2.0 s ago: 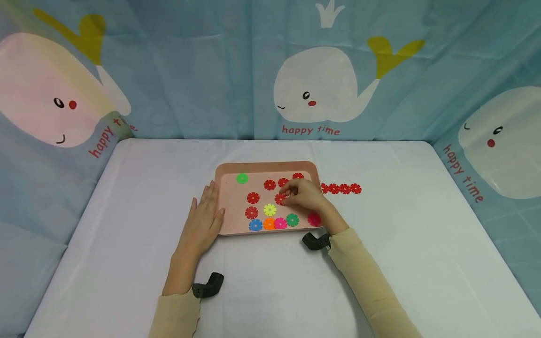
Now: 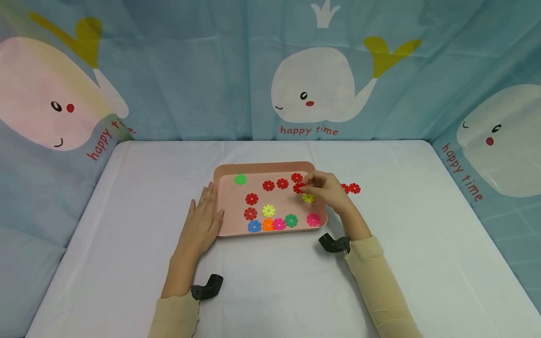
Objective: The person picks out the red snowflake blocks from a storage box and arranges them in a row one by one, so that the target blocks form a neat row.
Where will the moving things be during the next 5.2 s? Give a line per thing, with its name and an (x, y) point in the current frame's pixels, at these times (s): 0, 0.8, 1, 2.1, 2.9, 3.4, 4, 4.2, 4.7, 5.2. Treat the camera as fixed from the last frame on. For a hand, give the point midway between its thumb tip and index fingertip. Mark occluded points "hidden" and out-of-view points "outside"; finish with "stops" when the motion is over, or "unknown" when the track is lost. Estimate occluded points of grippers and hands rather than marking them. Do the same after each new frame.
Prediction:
red snowflake block: (299, 188) (333, 177) (337, 177) (361, 180) (367, 187) stops
right hand: (298, 187) (332, 176) (337, 177) (361, 178) (366, 183) (366, 184) (372, 183) (371, 182) (359, 178) (329, 176)

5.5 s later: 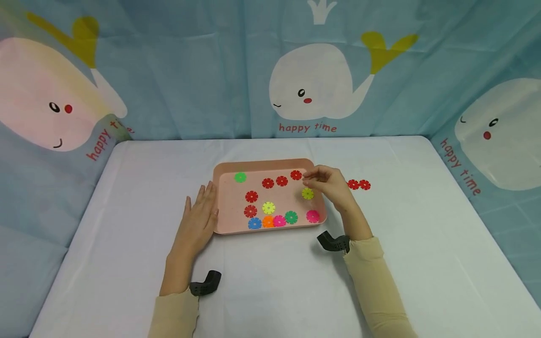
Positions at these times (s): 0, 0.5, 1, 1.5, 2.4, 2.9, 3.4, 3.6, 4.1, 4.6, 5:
red snowflake block: (250, 211) (250, 211) (250, 211) (250, 211) (250, 213) (250, 212) (269, 202) (277, 200) (299, 193) (322, 187) (336, 185)
right hand: (299, 180) (255, 194) (243, 206) (242, 212) (243, 213) (247, 208) (268, 199) (276, 197) (299, 191) (323, 185) (338, 183)

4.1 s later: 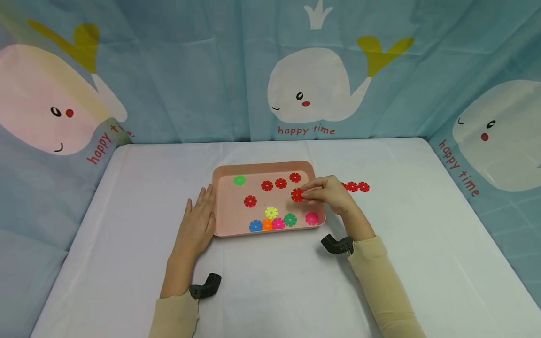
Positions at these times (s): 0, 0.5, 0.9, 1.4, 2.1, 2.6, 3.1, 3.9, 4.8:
red snowflake block: (298, 195) (321, 189) (335, 186) (352, 184) (374, 184) (375, 190) (379, 187) (372, 185) (372, 185)
right hand: (298, 192) (321, 186) (336, 185) (354, 183) (375, 183) (379, 188) (382, 184) (381, 183) (374, 179)

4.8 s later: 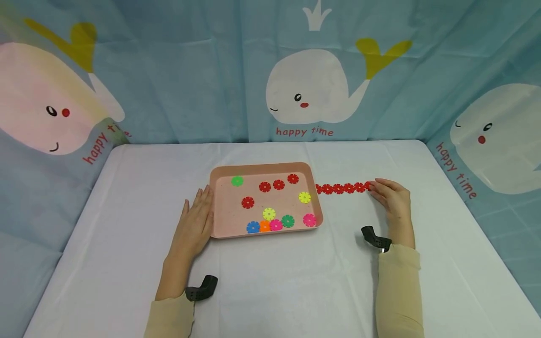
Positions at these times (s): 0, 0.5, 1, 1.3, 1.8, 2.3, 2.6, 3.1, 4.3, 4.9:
red snowflake block: (248, 203) (248, 203) (248, 203) (248, 203) (248, 203) (248, 203) (248, 203) (247, 203) (263, 195) (277, 191)
right hand: (372, 180) (349, 177) (313, 175) (293, 179) (263, 187) (244, 194) (243, 199) (241, 205) (259, 194) (275, 189)

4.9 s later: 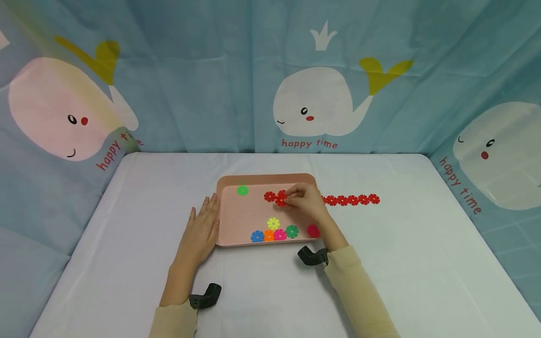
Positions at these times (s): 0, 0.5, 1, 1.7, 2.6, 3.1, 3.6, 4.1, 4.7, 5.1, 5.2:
red snowflake block: (281, 200) (302, 195) (313, 193) (328, 192) (372, 192) (386, 196) stops
right hand: (279, 198) (302, 193) (313, 192) (328, 191) (372, 192) (388, 197) (388, 197) (390, 198) (396, 197) (392, 195) (390, 194)

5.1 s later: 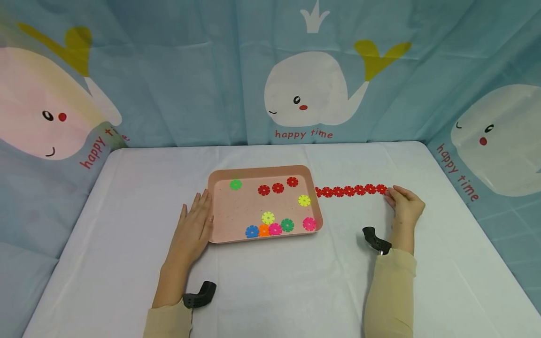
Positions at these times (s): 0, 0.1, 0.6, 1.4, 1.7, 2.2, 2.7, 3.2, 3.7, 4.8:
red snowflake block: (264, 190) (264, 190) (264, 190) (264, 190) (264, 190) (264, 190) (264, 190) (263, 192) (265, 196) (299, 188)
right hand: (389, 187) (387, 186) (374, 181) (343, 175) (322, 174) (274, 183) (263, 184) (258, 191) (259, 197) (297, 190)

